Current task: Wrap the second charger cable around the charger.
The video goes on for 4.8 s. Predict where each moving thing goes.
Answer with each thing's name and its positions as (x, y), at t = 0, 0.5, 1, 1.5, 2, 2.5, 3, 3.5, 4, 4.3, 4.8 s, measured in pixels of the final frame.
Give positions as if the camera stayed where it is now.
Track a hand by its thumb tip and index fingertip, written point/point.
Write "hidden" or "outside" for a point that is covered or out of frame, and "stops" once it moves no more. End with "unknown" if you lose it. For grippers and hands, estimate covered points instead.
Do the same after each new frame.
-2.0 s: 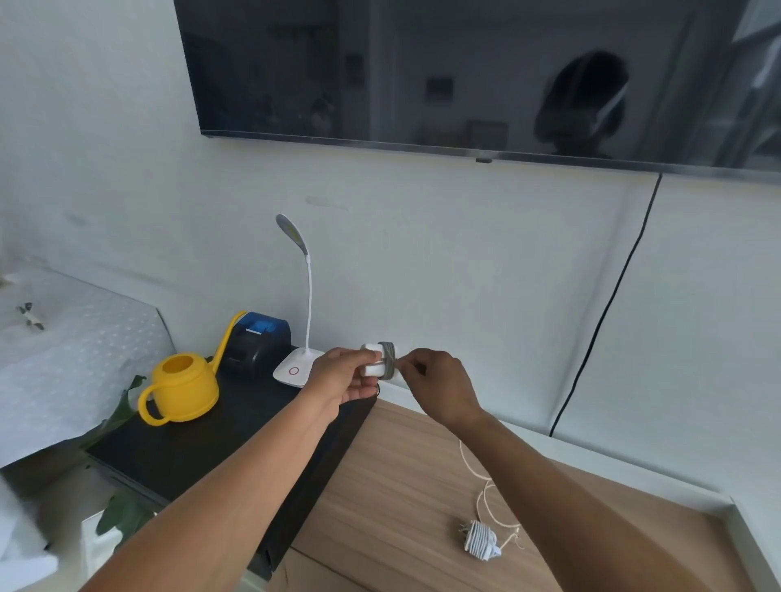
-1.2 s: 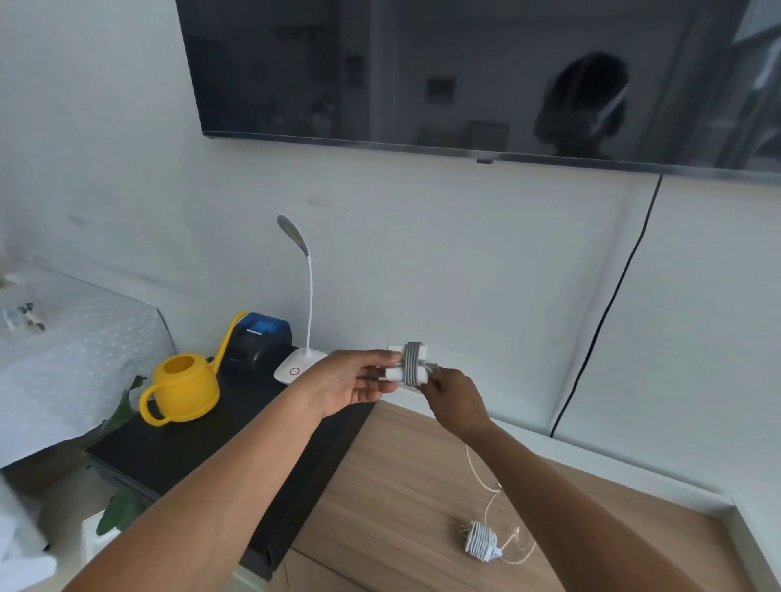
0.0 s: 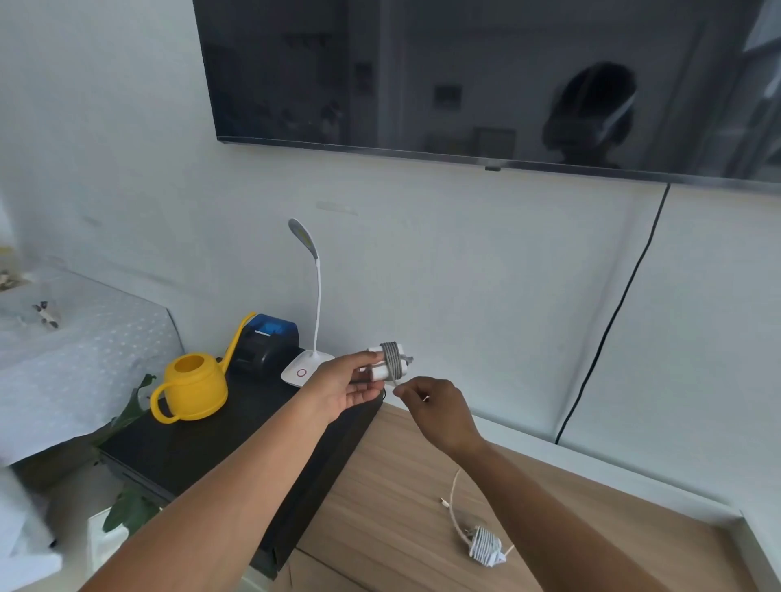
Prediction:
white charger with cable: (389, 361) (410, 368) (421, 400) (406, 391) (396, 366) (392, 368) (397, 360) (414, 370) (404, 388) (394, 368) (405, 359)
left hand: (382, 356)/(379, 362) (401, 360)/(401, 370) (412, 388)/(406, 392) (403, 382)/(389, 383) (388, 364)/(385, 370) (384, 363)/(381, 370) (387, 356)/(385, 366) (403, 360)/(400, 370) (398, 376)/(388, 382) (388, 363)/(383, 369) (391, 356)/(391, 365)
right hand: (400, 388)/(395, 400) (414, 390)/(416, 412) (434, 371)/(428, 380) (425, 372)/(420, 380) (407, 385)/(405, 395) (412, 376)/(406, 387) (400, 392)/(396, 402) (439, 385)/(441, 396) (416, 354)/(416, 365) (409, 379)/(410, 394) (404, 400)/(402, 408)

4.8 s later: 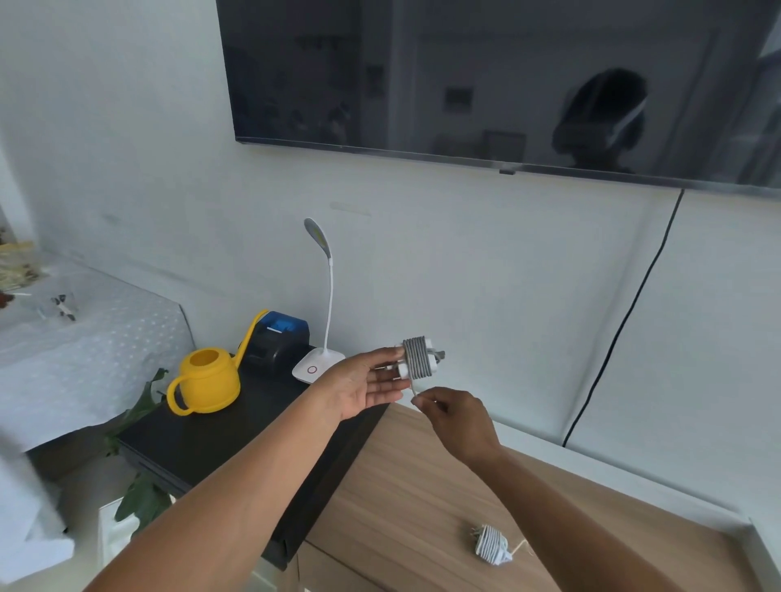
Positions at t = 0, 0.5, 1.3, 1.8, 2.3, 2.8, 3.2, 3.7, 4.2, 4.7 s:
white charger with cable: (419, 358) (440, 392) (406, 359) (418, 370) (420, 408) (406, 395) (408, 395) (417, 395) (422, 396) (422, 400)
left hand: (405, 354)/(404, 364) (430, 380)/(423, 387) (397, 357)/(394, 366) (407, 365)/(412, 377) (426, 385)/(429, 399) (411, 373)/(421, 390) (411, 381)/(425, 388) (424, 384)/(432, 388) (435, 385)/(432, 385) (441, 399)/(437, 385)
right hand: (417, 397)/(414, 406) (455, 374)/(447, 380) (426, 374)/(427, 393) (427, 399)/(439, 411) (436, 386)/(436, 391) (435, 392)/(426, 386) (439, 376)/(427, 366) (439, 368)/(432, 375) (439, 364)/(432, 362) (436, 362)/(430, 369)

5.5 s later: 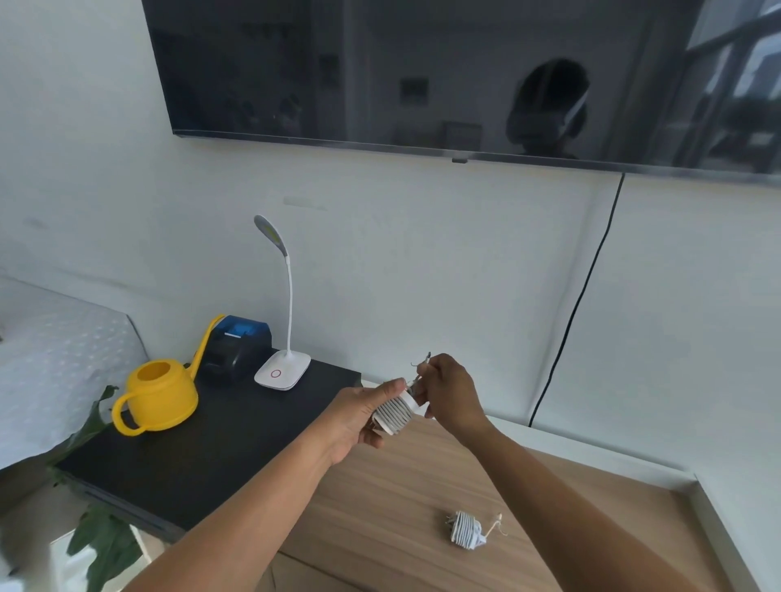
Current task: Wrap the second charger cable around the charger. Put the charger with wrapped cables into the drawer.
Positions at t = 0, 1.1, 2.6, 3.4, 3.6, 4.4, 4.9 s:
white charger with cable: (394, 413) (395, 456) (403, 515) stops
white drawer with wooden front: (312, 577) (312, 577) (312, 577) (312, 577) (312, 577) (312, 577) outside
left hand: (406, 384)/(406, 408) (401, 456)/(390, 447) (402, 516)/(390, 505) (380, 544)/(361, 507) (380, 546)/(362, 508) outside outside
right hand: (428, 368)/(422, 378) (428, 450)/(430, 446) (425, 519)/(417, 504) (472, 574)/(492, 543) (472, 574)/(495, 545) (470, 577)/(490, 545) (470, 577)/(487, 545)

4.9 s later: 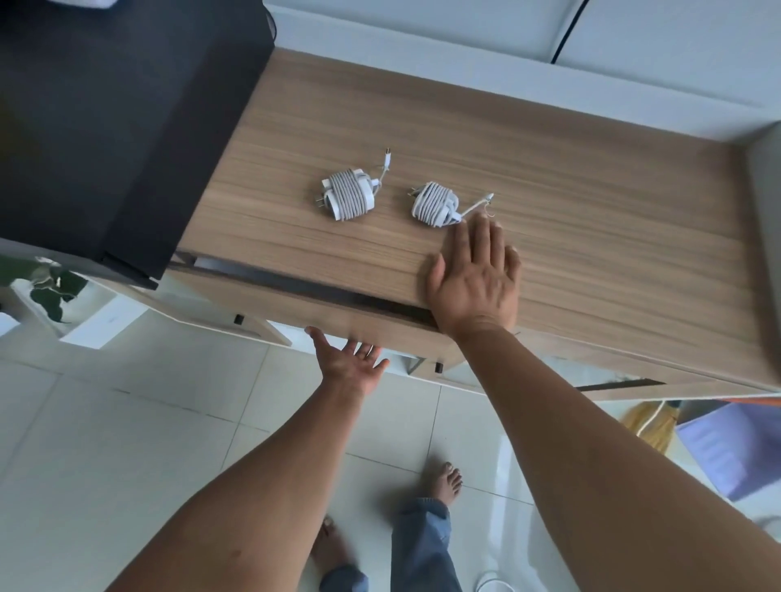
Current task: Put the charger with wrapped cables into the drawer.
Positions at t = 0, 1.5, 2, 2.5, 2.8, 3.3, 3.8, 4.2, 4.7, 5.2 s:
white charger with cable: (349, 194) (349, 194) (365, 198) (321, 273) (302, 352) (311, 345) (311, 346) (290, 360) stops
white charger with cable: (436, 205) (436, 205) (432, 202) (393, 262) (350, 347) (356, 369) (352, 369) (352, 377) stops
white drawer with wooden front: (332, 316) (297, 367) (297, 367) (297, 367) (297, 367) (297, 367) (297, 367) (297, 367) (293, 363) (311, 330)
left hand: (315, 319)/(367, 329) (386, 278)/(392, 269) (351, 215)/(383, 167) (332, 299)/(325, 239) (314, 379)/(307, 323) (315, 366)/(311, 325) (318, 368)/(311, 314) (277, 402)/(273, 372) (268, 427)/(269, 407) (287, 355)/(295, 283)
right hand: (441, 256)/(466, 221) (444, 248)/(472, 208) (423, 221)/(444, 179) (388, 289)/(395, 243) (348, 372)/(349, 326) (359, 383)/(356, 349) (369, 386)/(352, 343) (348, 436)/(356, 404) (376, 458)/(363, 435) (385, 378)/(398, 311)

